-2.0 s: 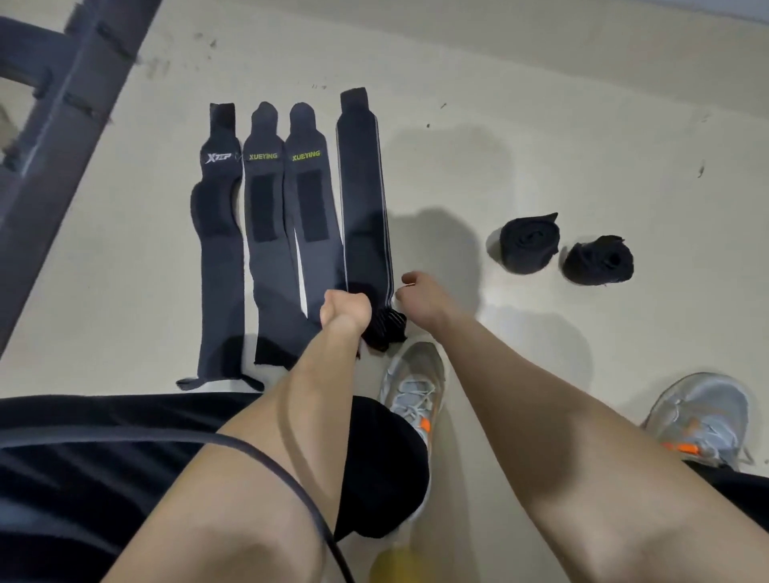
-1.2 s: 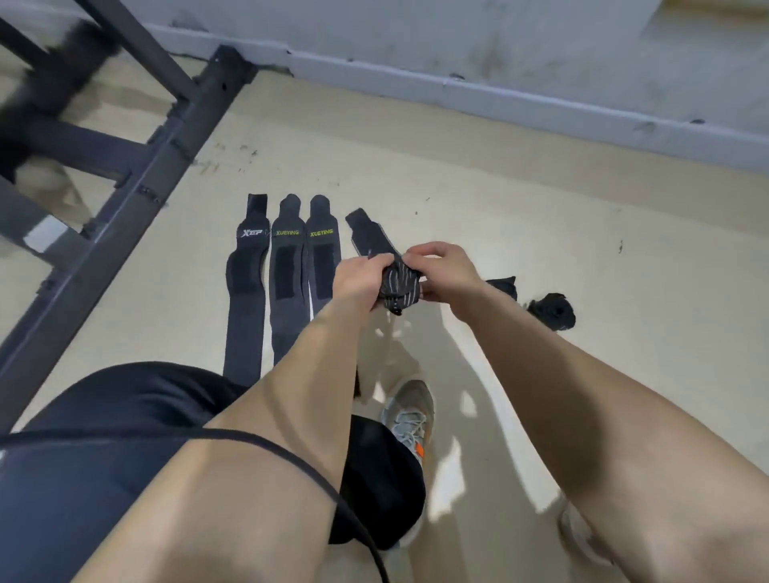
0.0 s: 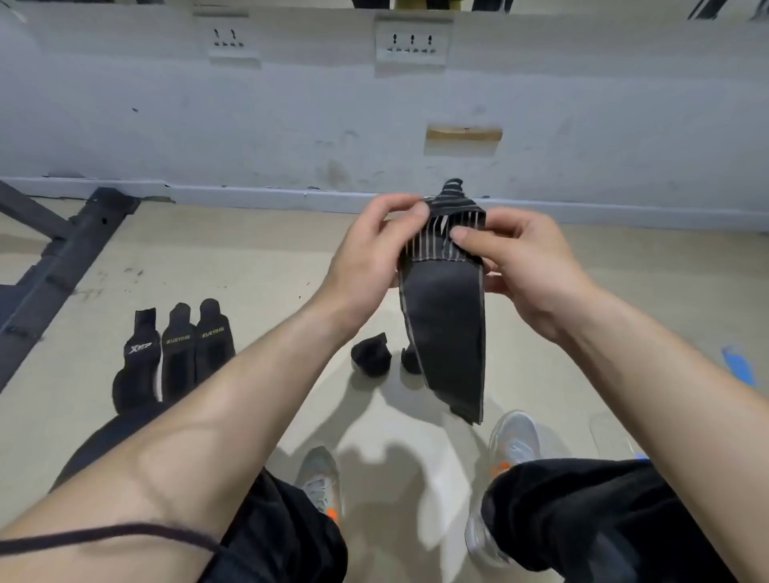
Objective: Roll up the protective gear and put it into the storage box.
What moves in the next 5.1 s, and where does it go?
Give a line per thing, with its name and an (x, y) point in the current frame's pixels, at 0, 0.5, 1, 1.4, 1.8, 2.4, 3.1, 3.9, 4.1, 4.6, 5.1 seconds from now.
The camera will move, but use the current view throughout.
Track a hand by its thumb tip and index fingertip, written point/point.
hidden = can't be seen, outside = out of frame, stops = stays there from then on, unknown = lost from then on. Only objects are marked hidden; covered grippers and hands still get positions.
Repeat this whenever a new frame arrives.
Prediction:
black wrist wrap with grey edges: (443, 295) (458, 279) (454, 305) (442, 302) (451, 297) (452, 299) (438, 289) (439, 299) (437, 307) (435, 312) (428, 313)
left hand: (422, 211)/(429, 207) (451, 240)/(454, 215) (429, 231)/(432, 230) (433, 226)/(430, 232) (451, 254)/(439, 235) (448, 230)/(431, 216) (433, 213)/(434, 208) (431, 253)/(438, 238) (428, 263)/(437, 247) (453, 262)/(428, 246) (435, 271)/(422, 242)
right hand: (451, 234)/(452, 232) (486, 216)/(481, 206) (473, 232)/(460, 225) (469, 236)/(465, 231) (473, 227)/(475, 219) (469, 230)/(477, 227) (460, 218)/(470, 218) (464, 244)/(462, 225) (464, 251)/(459, 237) (457, 255)/(448, 250) (440, 257)/(437, 255)

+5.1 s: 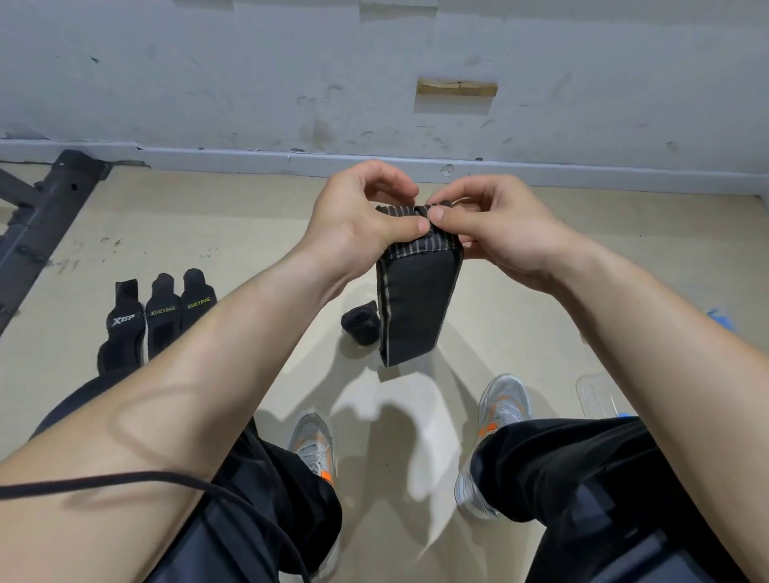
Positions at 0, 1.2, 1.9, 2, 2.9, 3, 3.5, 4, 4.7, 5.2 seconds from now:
black wrist wrap with grey edges: (418, 276) (415, 261) (421, 255) (421, 255) (421, 254) (419, 255) (413, 262) (424, 251) (405, 260) (419, 258)
left hand: (425, 230)/(411, 198) (403, 222)/(407, 198) (410, 207)/(399, 192) (411, 211)/(408, 208) (414, 223)/(428, 213) (410, 226)/(426, 218) (403, 204)/(412, 205) (412, 223)/(412, 204) (407, 207)/(418, 215) (413, 216)/(406, 187)
right hand: (430, 214)/(427, 213) (433, 219)/(438, 198) (428, 221)/(446, 189) (430, 224)/(446, 184) (430, 202)/(427, 192) (428, 206)/(425, 193) (425, 208)/(427, 186) (430, 201)/(431, 190) (416, 217)/(417, 187) (425, 188)/(397, 206)

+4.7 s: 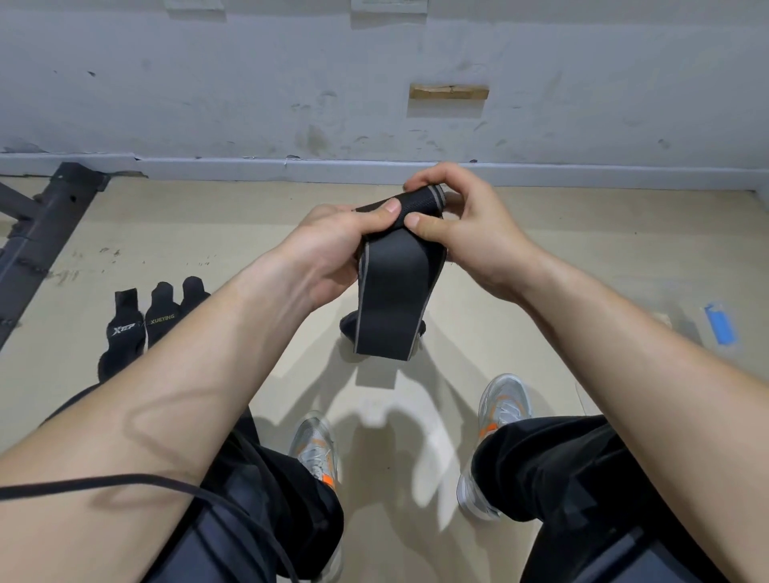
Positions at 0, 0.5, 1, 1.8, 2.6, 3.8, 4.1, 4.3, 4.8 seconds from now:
left hand: (398, 210)/(409, 218) (405, 219)/(397, 191) (400, 235)/(394, 221) (402, 216)/(393, 200) (397, 210)/(416, 211) (402, 210)/(402, 213) (406, 222)/(399, 201) (407, 232)/(409, 212) (400, 207)/(411, 218)
right hand: (408, 220)/(408, 190) (416, 191)/(389, 209) (412, 195)/(404, 208) (421, 178)/(400, 200) (407, 207)/(395, 193) (407, 215)/(406, 193) (416, 180)/(409, 206) (410, 198)/(410, 202) (401, 216)/(406, 198)

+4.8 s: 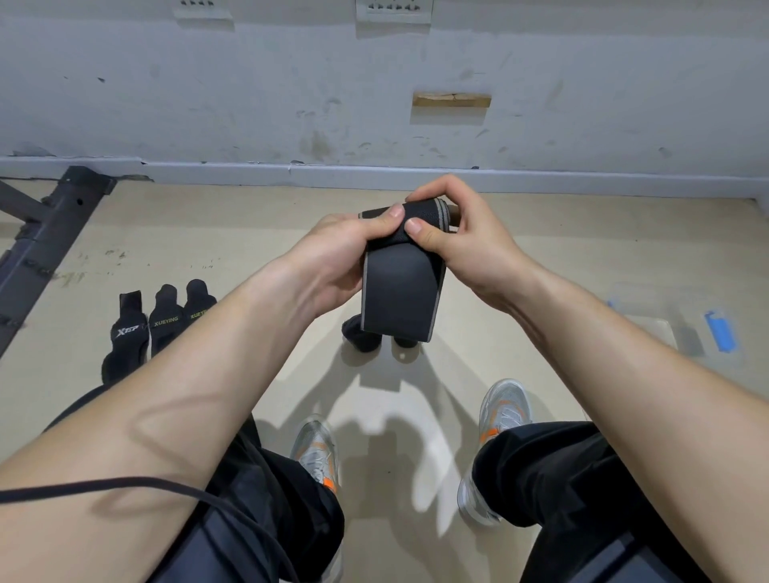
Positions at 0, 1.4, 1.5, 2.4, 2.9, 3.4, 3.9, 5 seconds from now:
black wrist wrap with grey edges: (402, 262) (402, 251) (405, 252) (398, 235) (364, 220) (369, 214) (419, 253) (402, 263)
left hand: (404, 214)/(415, 224) (399, 220)/(397, 205) (405, 229)/(397, 202) (392, 205)/(401, 212) (340, 184)/(342, 189) (357, 184)/(344, 175) (416, 219)/(404, 197) (398, 214)/(416, 235)
right hand: (405, 222)/(410, 204) (408, 210)/(403, 205) (415, 190)/(403, 209) (423, 190)/(432, 197) (395, 231)/(417, 254) (409, 264)/(414, 251) (437, 171)/(417, 197) (407, 227)/(406, 215)

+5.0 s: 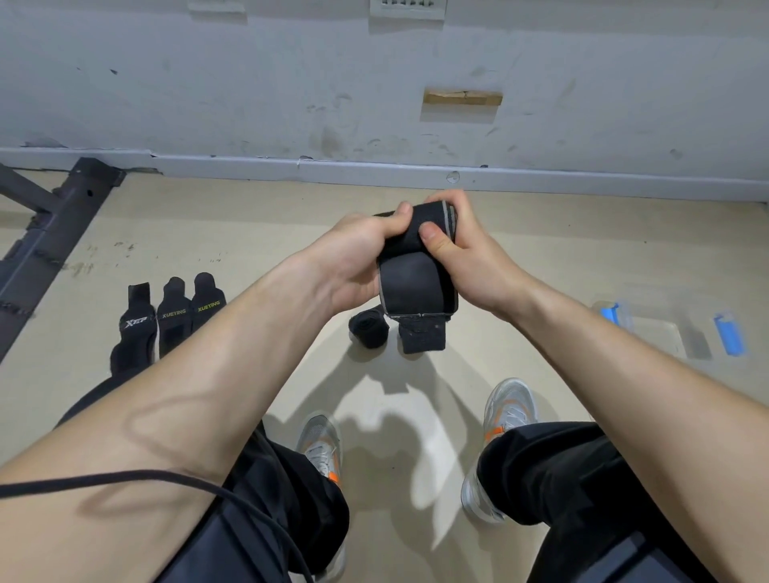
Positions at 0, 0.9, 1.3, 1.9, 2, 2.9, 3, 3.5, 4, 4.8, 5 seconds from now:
black wrist wrap with grey edges: (416, 258) (416, 258) (407, 241) (408, 218) (412, 215) (384, 210) (382, 208) (412, 230) (435, 234) (444, 254) (447, 258)
left hand: (413, 210)/(430, 231) (419, 209)/(435, 236) (406, 217)/(398, 216) (407, 208)/(383, 185) (413, 212)/(388, 186) (373, 184)/(366, 177) (369, 184)/(363, 177) (411, 218)/(408, 202) (423, 210)/(443, 213) (454, 255)/(438, 210) (454, 244)/(447, 225)
right hand: (421, 222)/(421, 210) (426, 222)/(428, 219) (411, 230)/(413, 232) (416, 239)/(419, 252) (420, 234)/(423, 245) (447, 259)/(406, 233) (444, 268)/(398, 244) (427, 216)/(430, 209) (451, 201)/(458, 199) (449, 220)/(469, 219) (444, 223)/(468, 221)

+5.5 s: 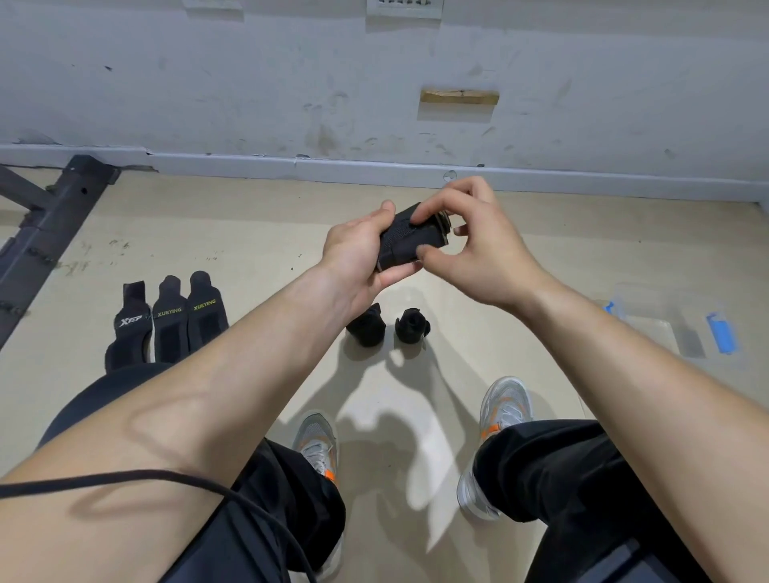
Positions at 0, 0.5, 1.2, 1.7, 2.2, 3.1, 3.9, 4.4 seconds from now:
black wrist wrap with grey edges: (410, 237) (422, 241) (424, 248) (425, 261) (414, 321) (414, 351) stops
left hand: (397, 208)/(405, 219) (419, 225)/(411, 224) (420, 230)/(416, 227) (431, 233)/(433, 255) (412, 302)/(408, 323) (397, 359)/(404, 352) (234, 397)/(231, 400) (234, 409)/(215, 416)
right hand: (422, 249)/(410, 223) (432, 229)/(436, 228) (439, 230)/(438, 229) (421, 228)/(418, 241) (418, 318)/(426, 315) (402, 346)/(426, 348) (273, 387)/(272, 380) (255, 407)/(253, 403)

